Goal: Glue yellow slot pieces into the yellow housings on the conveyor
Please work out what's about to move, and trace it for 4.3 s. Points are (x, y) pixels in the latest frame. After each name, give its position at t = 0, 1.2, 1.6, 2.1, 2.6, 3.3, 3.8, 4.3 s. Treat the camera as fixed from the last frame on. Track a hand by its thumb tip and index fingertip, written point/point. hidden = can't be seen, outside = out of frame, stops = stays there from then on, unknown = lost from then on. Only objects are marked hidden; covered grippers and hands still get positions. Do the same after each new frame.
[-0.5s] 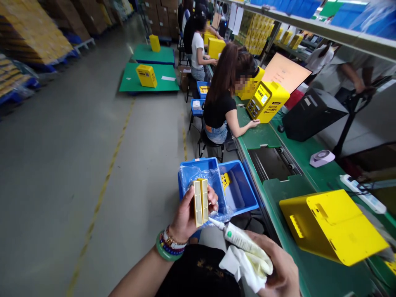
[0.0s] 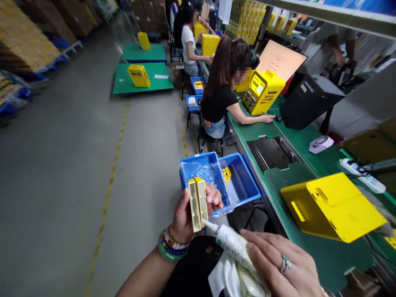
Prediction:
pair of yellow slot pieces: (198, 205) (198, 206) (205, 208) (207, 205) (215, 208) (216, 210) (222, 213) (217, 206)
white glue tube with tissue: (238, 254) hidden (219, 250) (268, 236) (245, 267) (223, 260) (226, 257) (256, 251)
left hand: (188, 187)/(208, 195) (185, 193)/(204, 203) (197, 189)/(215, 204) (203, 184)/(218, 195) (208, 189)/(224, 204) (209, 194)/(224, 205) (219, 198)/(232, 214) (215, 188)/(227, 201)

